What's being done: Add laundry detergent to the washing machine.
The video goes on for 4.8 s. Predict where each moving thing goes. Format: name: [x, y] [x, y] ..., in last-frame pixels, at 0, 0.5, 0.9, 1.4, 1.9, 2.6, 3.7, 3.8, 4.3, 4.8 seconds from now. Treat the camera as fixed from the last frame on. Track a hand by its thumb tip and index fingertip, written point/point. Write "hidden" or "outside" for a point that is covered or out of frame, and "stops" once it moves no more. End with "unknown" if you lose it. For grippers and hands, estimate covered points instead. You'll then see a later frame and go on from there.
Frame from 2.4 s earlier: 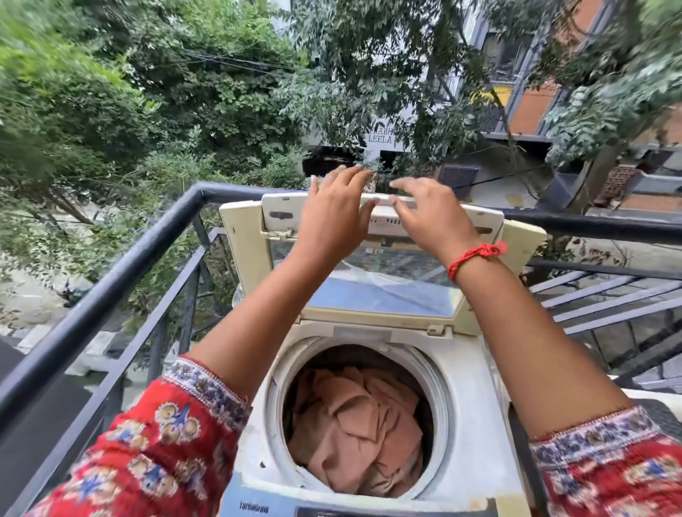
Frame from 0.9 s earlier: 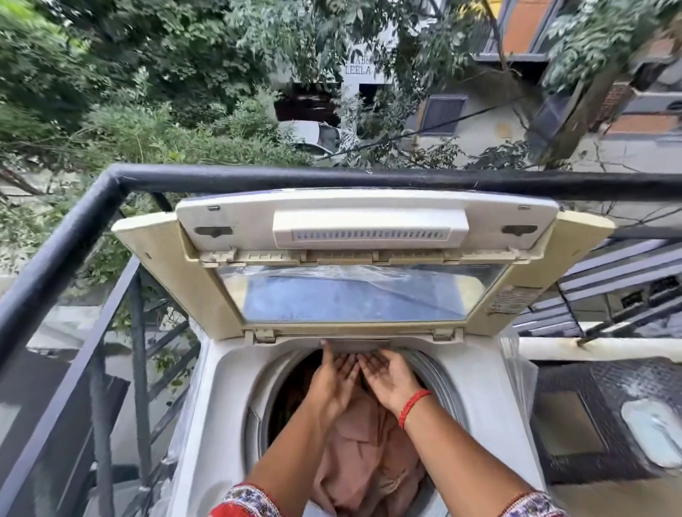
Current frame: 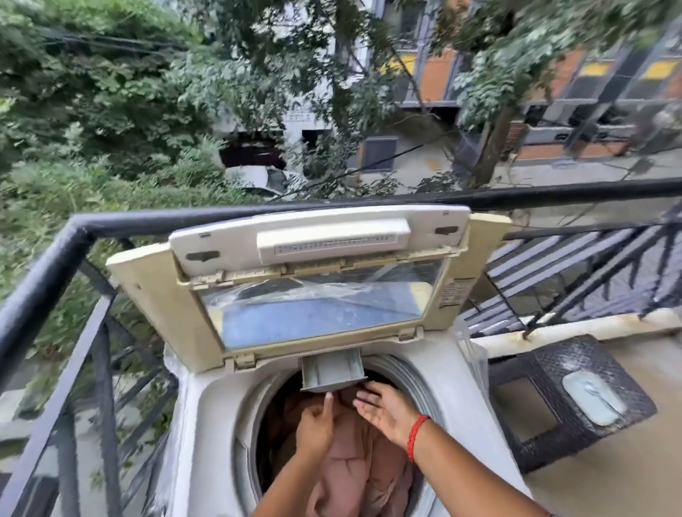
square detergent tray: [594, 397] [594, 397] [594, 397] [598, 398] [584, 396] [582, 364] [374, 434] [369, 439] [355, 436] [355, 431]
small metal spoon: [600, 395] [600, 395] [600, 395] [600, 395] [600, 395] [600, 395] [361, 397] [357, 401] [372, 378] [341, 405]
left hand: [331, 395]/[334, 415] [536, 407]/[525, 412] [613, 403]/[595, 404] [587, 391]/[584, 377] [568, 377]/[565, 374] [553, 358]/[553, 357] [333, 462]/[333, 473] [327, 470]/[326, 481] [315, 475]/[315, 484] [325, 469]/[323, 481]
right hand: [369, 385]/[362, 384] [579, 411]/[574, 404] [658, 446]/[657, 444] [611, 424]/[615, 427] [595, 419]/[600, 425] [619, 393]/[633, 396] [404, 444]/[389, 419] [403, 441]/[391, 430] [405, 425]/[398, 424] [360, 445]/[364, 459]

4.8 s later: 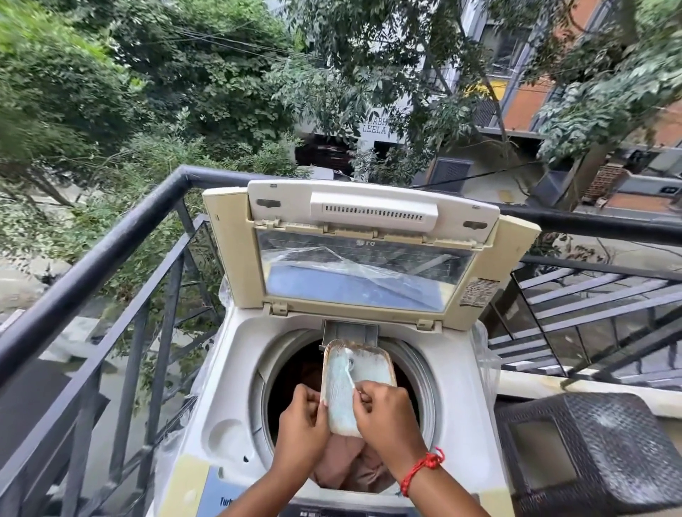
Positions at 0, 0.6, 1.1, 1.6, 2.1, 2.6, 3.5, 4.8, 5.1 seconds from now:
square detergent tray: [356, 386] [349, 385] [322, 384] [324, 389] [382, 395] [540, 418] [651, 461] [629, 458] [629, 458]
small metal spoon: [351, 374] [347, 377] [363, 351] [362, 348] [375, 372] [502, 410] [624, 456] stops
left hand: [323, 403]/[319, 408] [314, 397]/[310, 404] [286, 404]/[284, 409] [289, 405]/[286, 412] [344, 403]/[341, 407] [484, 407]/[478, 412] [616, 439]/[600, 435] [555, 385]/[559, 360] [468, 357]/[477, 324]
right hand: [357, 389]/[357, 403] [357, 386]/[353, 390] [368, 353]/[367, 357] [381, 356]/[377, 367] [411, 391]/[393, 381] [545, 442]/[541, 439] [664, 496]/[663, 502] [573, 388]/[588, 370] [484, 357]/[492, 328]

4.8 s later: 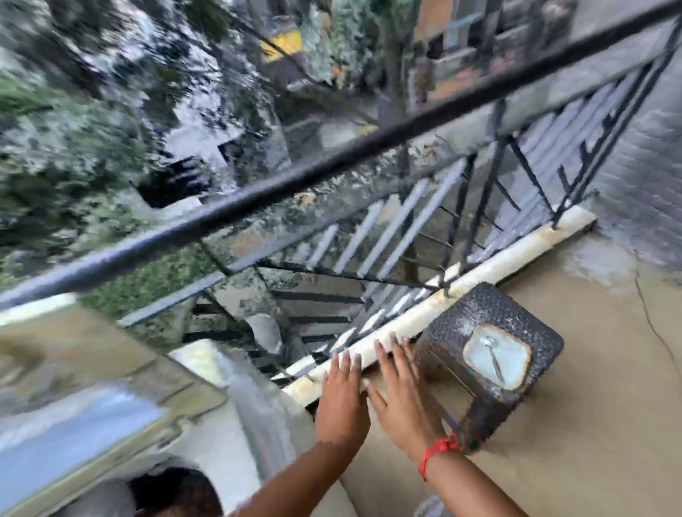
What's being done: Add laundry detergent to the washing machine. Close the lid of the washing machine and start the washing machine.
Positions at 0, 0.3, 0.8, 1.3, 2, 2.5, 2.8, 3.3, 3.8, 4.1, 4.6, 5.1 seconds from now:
washing machine lid: [64, 421] [64, 421] [64, 421] [64, 421] [64, 421] [64, 421] [64, 421] [64, 421] [15, 437] outside outside outside
grey detergent drawer: outside outside outside outside [81, 516] [75, 509] [62, 515] [62, 515] [62, 515] [62, 515] hidden hidden
left hand: [357, 382]/[351, 346] [185, 482]/[176, 426] outside outside outside outside outside unknown
right hand: [367, 380]/[377, 342] [197, 472]/[197, 418] outside outside outside outside/[93, 502] outside outside outside outside outside outside

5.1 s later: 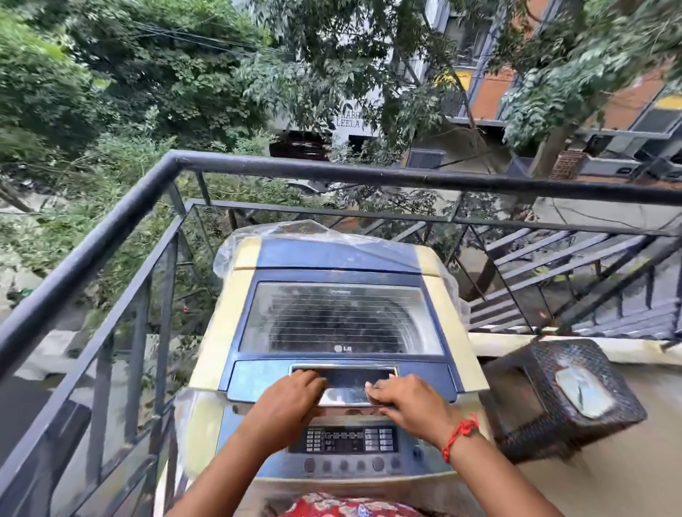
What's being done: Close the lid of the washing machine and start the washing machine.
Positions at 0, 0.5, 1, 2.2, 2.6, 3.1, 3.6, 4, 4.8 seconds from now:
left hand: [320, 402]/[325, 384] [320, 408]/[325, 390] [320, 404]/[323, 396] [324, 417]/[320, 399] [323, 418]/[316, 404] [325, 419]/[314, 404] [322, 417]/[312, 401] stops
right hand: [377, 408]/[364, 391] [375, 412]/[361, 397] [367, 407]/[365, 405] [422, 442]/[433, 431] [430, 448]/[436, 433] [426, 449]/[435, 433] [425, 451]/[434, 432] [418, 465]/[432, 435] [415, 463]/[432, 434]

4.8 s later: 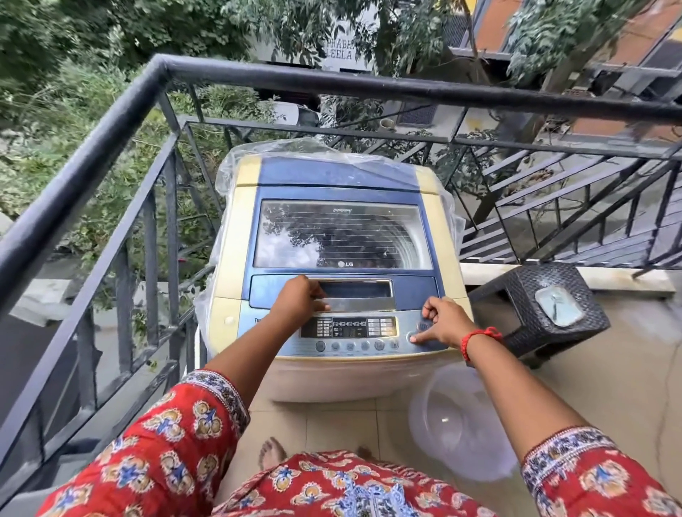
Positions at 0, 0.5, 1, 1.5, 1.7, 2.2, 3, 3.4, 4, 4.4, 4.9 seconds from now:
left hand: [329, 308]/[319, 298] [334, 281]/[342, 303] [333, 277]/[342, 306] [338, 278]/[344, 306] stops
right hand: [412, 345]/[427, 321] [387, 286]/[371, 307] [364, 280]/[348, 304] [359, 279]/[348, 306] [360, 278]/[347, 305] stops

